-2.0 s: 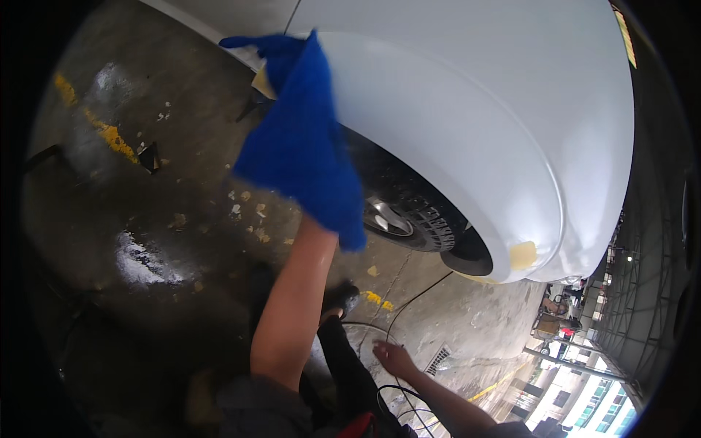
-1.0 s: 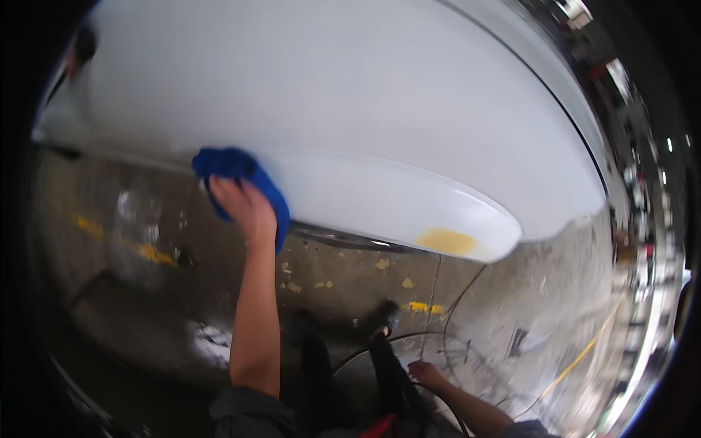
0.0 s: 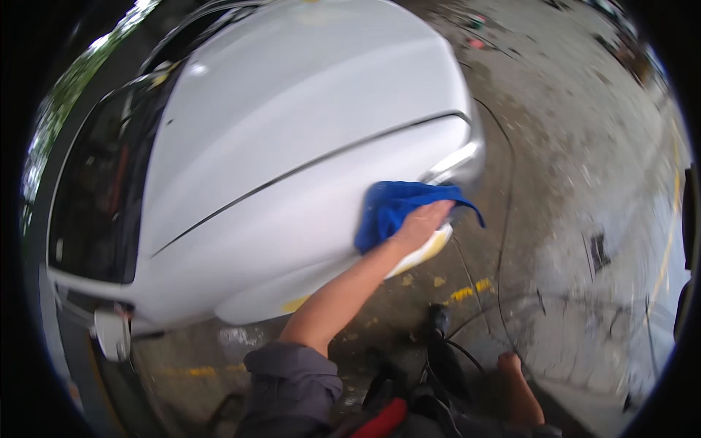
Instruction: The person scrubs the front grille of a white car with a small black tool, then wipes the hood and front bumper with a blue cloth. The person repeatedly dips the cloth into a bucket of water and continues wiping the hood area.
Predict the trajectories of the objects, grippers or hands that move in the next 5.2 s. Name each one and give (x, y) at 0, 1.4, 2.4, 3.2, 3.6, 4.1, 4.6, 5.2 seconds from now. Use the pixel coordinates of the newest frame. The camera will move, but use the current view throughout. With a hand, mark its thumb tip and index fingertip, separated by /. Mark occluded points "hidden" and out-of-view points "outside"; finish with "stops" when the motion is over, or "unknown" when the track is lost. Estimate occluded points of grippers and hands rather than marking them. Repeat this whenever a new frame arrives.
blue cloth: (400, 210) (331, 131) (234, 165) (255, 85) (400, 42) (425, 40) (391, 17) (381, 10)
left hand: (437, 223)/(451, 204) (381, 103)/(353, 85) (245, 136)/(224, 137) (276, 59)/(258, 62) (424, 44)/(401, 30) (448, 50)/(423, 30) (405, 12)/(385, 5) (386, 8)/(370, 6)
right hand: (499, 360)/(499, 360) (495, 259)/(494, 262) (513, 206)/(511, 209) (521, 154)/(520, 159) (539, 138)/(539, 141) (503, 91)/(503, 95) (444, 43)/(444, 48) (384, 13)/(382, 18)

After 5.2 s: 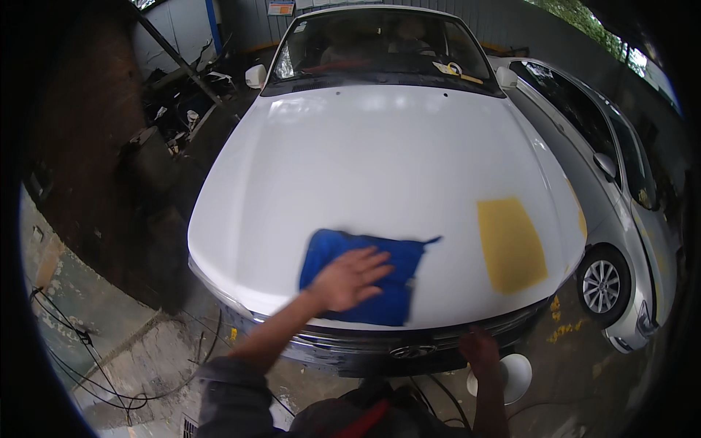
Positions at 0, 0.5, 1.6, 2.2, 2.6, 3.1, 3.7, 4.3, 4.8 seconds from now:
blue cloth: (361, 277) (289, 245) (456, 118) (509, 171) (306, 135) (307, 149) (547, 218) (262, 184) (378, 188)
left hand: (378, 292)/(388, 268) (314, 229)/(290, 219) (477, 124)/(473, 122) (527, 181)/(521, 174) (320, 126)/(311, 126) (320, 136)/(300, 137) (561, 225)/(560, 208) (269, 173)/(259, 164) (398, 180)/(383, 163)
right hand: (479, 331)/(473, 328) (482, 322)/(474, 320) (479, 335)/(472, 341) (492, 322)/(483, 330) (494, 313)/(477, 322) (486, 315)/(475, 325) (480, 314)/(473, 316) (490, 310)/(480, 309) (484, 313)/(475, 317)

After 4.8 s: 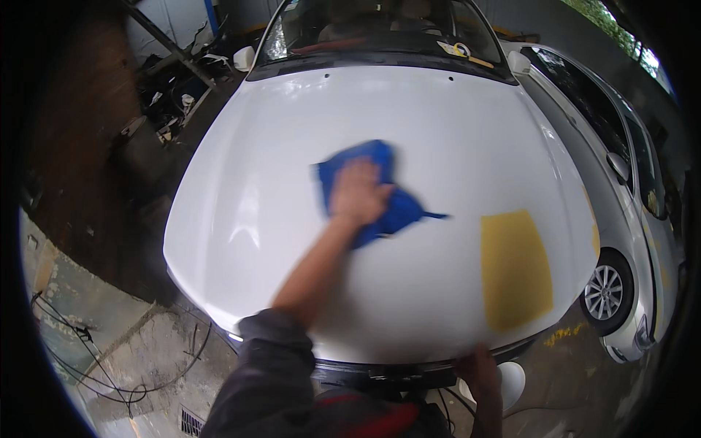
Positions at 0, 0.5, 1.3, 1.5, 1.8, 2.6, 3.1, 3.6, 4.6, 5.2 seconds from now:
blue cloth: (365, 194) (357, 228) (446, 284) (453, 326) (241, 318) (535, 308) (551, 295) (547, 285) (519, 232) (470, 95)
left hand: (388, 186)/(372, 163) (375, 229)/(372, 203) (469, 284)/(459, 254) (466, 353)/(471, 327) (235, 315)/(221, 300) (542, 327)/(552, 305) (559, 280)/(550, 270) (556, 268)/(543, 262) (519, 216)/(501, 213) (474, 84)/(459, 81)
right hand: (478, 344)/(467, 345) (459, 402)/(459, 406) (468, 417)/(472, 420) (489, 424)/(487, 426) (517, 437)/outside (534, 425)/(531, 427) (594, 360)/(592, 362) (597, 359)/(595, 360) (582, 243)/(582, 248) (551, 193)/(551, 196)

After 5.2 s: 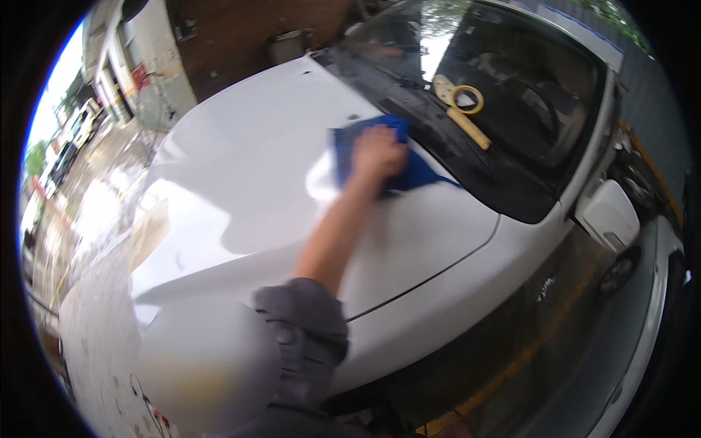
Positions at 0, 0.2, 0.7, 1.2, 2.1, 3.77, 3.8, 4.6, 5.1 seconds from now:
blue cloth: (383, 157) (434, 196) (178, 283) (195, 308) (360, 337) (465, 322) (462, 325) (295, 419) outside
left hand: (403, 146)/(386, 130) (467, 194)/(454, 167) (181, 265)/(173, 252) (197, 285)/(177, 275) (397, 339)/(388, 321) (471, 336)/(480, 326) (470, 339)/(480, 328) (284, 408)/(283, 407) outside
right hand: (453, 416)/(451, 418) (459, 409)/(457, 411) (439, 404)/(440, 408) (446, 415)/(446, 417) (499, 394)/(499, 398) (511, 434)/(510, 437) (514, 429)/(513, 433) (427, 411)/(425, 407) outside

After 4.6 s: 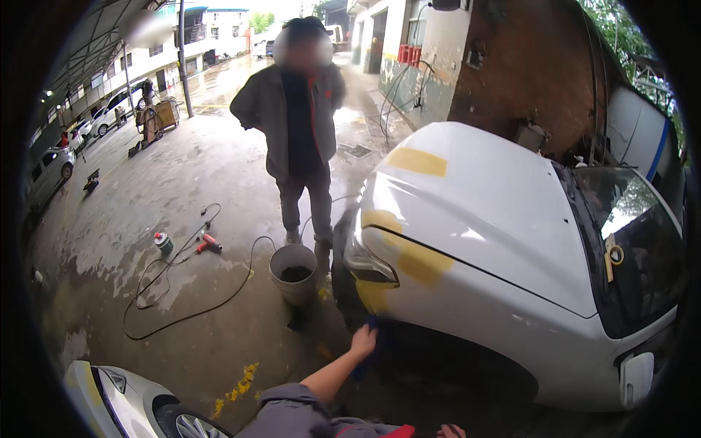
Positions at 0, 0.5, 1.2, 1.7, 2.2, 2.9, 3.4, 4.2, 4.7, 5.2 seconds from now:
blue cloth: (368, 344) (403, 377) (414, 381) (440, 394) (503, 345) (566, 323) (604, 345) (429, 420) outside (243, 400)
left hand: (376, 329)/(371, 330) (401, 369)/(408, 365) (376, 366)/(380, 359) (437, 381)/(444, 374) (356, 366)/(360, 352) (334, 390)/(333, 382) (374, 403)/(371, 396) (420, 420)/(424, 403) outside/(280, 408) (232, 390)/(229, 377)
right hand: (442, 423)/(440, 421) (410, 388)/(408, 381) (427, 374)/(421, 366) (471, 386)/(459, 378) (510, 341)/(512, 321) (552, 322)/(561, 315) (601, 344)/(609, 339) (455, 412)/(449, 403) outside/(303, 431) (275, 409)/(268, 393)

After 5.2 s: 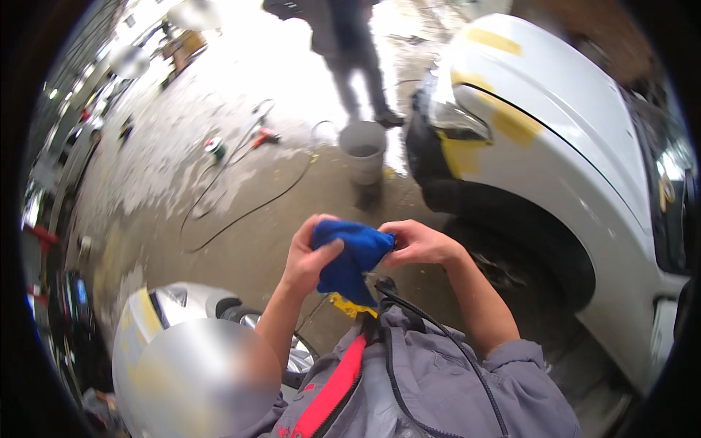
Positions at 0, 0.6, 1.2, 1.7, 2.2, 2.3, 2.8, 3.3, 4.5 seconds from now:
blue cloth: (350, 257) (255, 189) (263, 167) (264, 190) (253, 235) (279, 241) (263, 284) (305, 243) (260, 244)
left hand: (342, 243)/(338, 227) (223, 196)/(220, 191) (265, 163)/(262, 149) (252, 186)/(254, 177) (245, 259)/(284, 226) (290, 270)/(313, 253) (270, 287)/(303, 295) (313, 198)/(335, 196) (251, 212)/(242, 218)
right hand: (385, 265)/(375, 249) (283, 137)/(277, 151) (275, 166)/(273, 151) (275, 202)/(287, 193) (236, 209)/(245, 200) (245, 221)/(254, 210) (387, 281)/(378, 248) (280, 250)/(301, 229) (244, 253)/(263, 228)

